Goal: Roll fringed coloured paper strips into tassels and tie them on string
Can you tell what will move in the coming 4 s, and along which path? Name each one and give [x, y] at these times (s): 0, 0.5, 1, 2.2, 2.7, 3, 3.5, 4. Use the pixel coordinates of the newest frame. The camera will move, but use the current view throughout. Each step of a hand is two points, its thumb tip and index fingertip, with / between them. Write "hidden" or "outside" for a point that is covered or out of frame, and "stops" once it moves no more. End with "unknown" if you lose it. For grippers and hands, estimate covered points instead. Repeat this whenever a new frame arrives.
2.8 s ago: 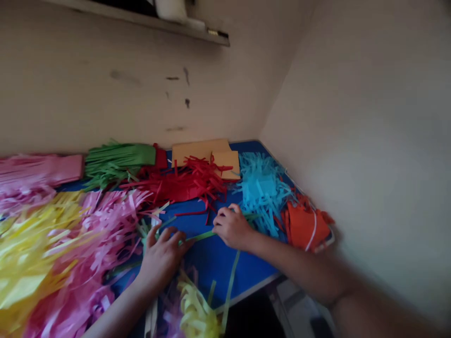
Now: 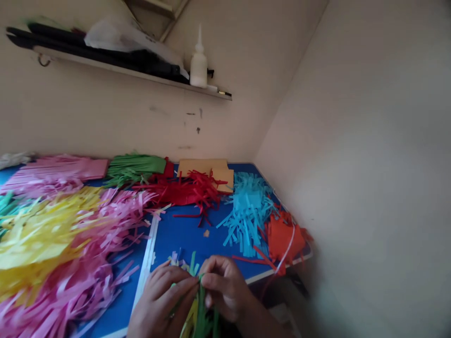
green fringed paper tassel: [202, 305] [193, 294] [161, 288] [188, 305] stops
right hand: [201, 281]/[203, 279] [190, 270]/[192, 271] [221, 201]/[224, 199] [205, 278]/[207, 274] [204, 285]/[204, 279] [206, 279]/[207, 274] [207, 283]/[206, 279] [207, 290]/[207, 285]

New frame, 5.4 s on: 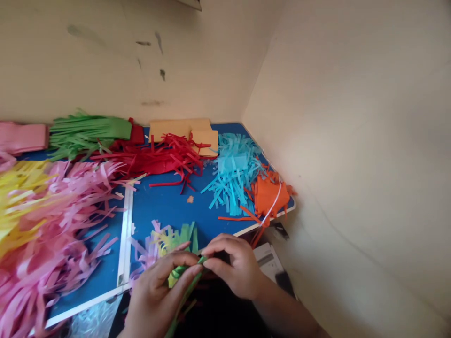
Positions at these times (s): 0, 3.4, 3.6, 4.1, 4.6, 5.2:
green fringed paper tassel: [187, 277] [197, 294] [192, 297] [191, 298] [188, 306] [197, 306]
white string: [273, 203] [211, 249] [195, 258] [198, 262] [199, 263] [196, 259]
left hand: [200, 265]/[198, 266] [190, 256]/[188, 251] [189, 258]/[187, 253] [191, 260]/[187, 254] [192, 266]/[183, 258] [197, 264]/[195, 259]
right hand: [204, 262]/[201, 258] [213, 253]/[204, 258] [198, 263]/[195, 275] [202, 263]/[206, 278] [203, 262]/[200, 266] [200, 245]/[200, 241]

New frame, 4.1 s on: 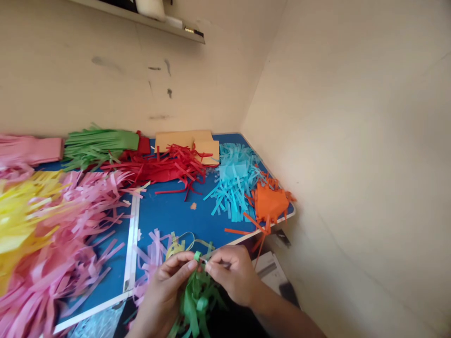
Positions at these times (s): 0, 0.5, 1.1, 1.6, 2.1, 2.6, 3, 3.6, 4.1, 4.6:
green fringed paper tassel: [197, 297] [195, 304] [203, 304] [192, 297] [194, 299] [194, 303] [193, 309] [208, 308] [201, 315] [199, 305]
white string: [204, 262] [205, 261] [202, 258] [199, 256] hidden hidden hidden hidden [212, 273] [195, 267]
left hand: [197, 260]/[193, 257] [199, 266]/[189, 260] [203, 264]/[200, 261] [193, 259]/[188, 260] [195, 265]/[187, 263] [196, 269]/[191, 260] [202, 274]/[199, 274] [199, 273]/[198, 266] [193, 274]/[200, 271] [191, 272]/[193, 271]
right hand: [208, 264]/[211, 278] [208, 263]/[205, 267] [206, 246]/[205, 243] [202, 260]/[197, 271] [204, 265]/[207, 279] [201, 269]/[206, 282] [203, 269]/[204, 280] [206, 269]/[205, 273] [197, 280]/[199, 263] [201, 271]/[199, 273]

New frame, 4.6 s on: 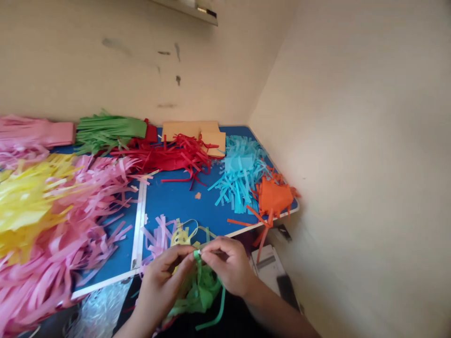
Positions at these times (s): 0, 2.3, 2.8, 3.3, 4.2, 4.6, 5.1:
white string: [198, 253] hidden [285, 174] stops
stack of orange fringed paper: [276, 195] [276, 195] [277, 193] [288, 172] [282, 187] [282, 191] [285, 193]

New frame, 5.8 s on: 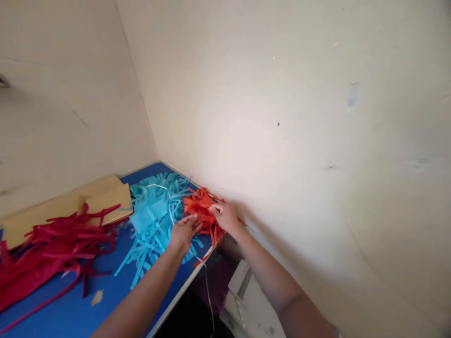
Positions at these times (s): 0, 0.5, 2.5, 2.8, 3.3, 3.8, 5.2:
orange fringed paper strip: hidden [91, 219] outside outside outside outside outside
left hand: [193, 210]/[195, 209] [39, 214]/[57, 201] outside outside outside outside outside
right hand: [212, 206]/[210, 210] [214, 198]/[215, 203] [83, 332]/[88, 315] outside/[98, 326] [81, 334]/[88, 335] [85, 329]/[97, 324] [94, 316]/[106, 311]

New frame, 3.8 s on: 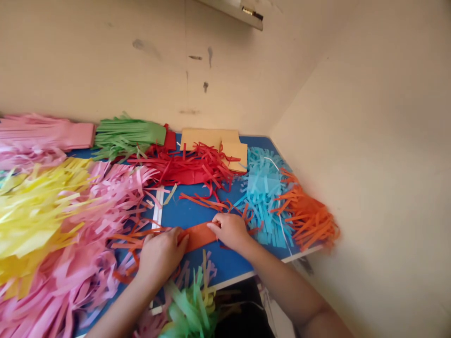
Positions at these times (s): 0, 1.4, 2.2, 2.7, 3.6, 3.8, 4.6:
orange fringed paper strip: [199, 236] [201, 228] [202, 226] [201, 229] [204, 228] [199, 227] [203, 230]
left hand: [185, 234]/[180, 240] [191, 228]/[182, 237] [194, 231]/[194, 232] [186, 237]/[183, 238] [197, 231]/[198, 231] [192, 232]/[197, 231] [190, 231]/[187, 233]

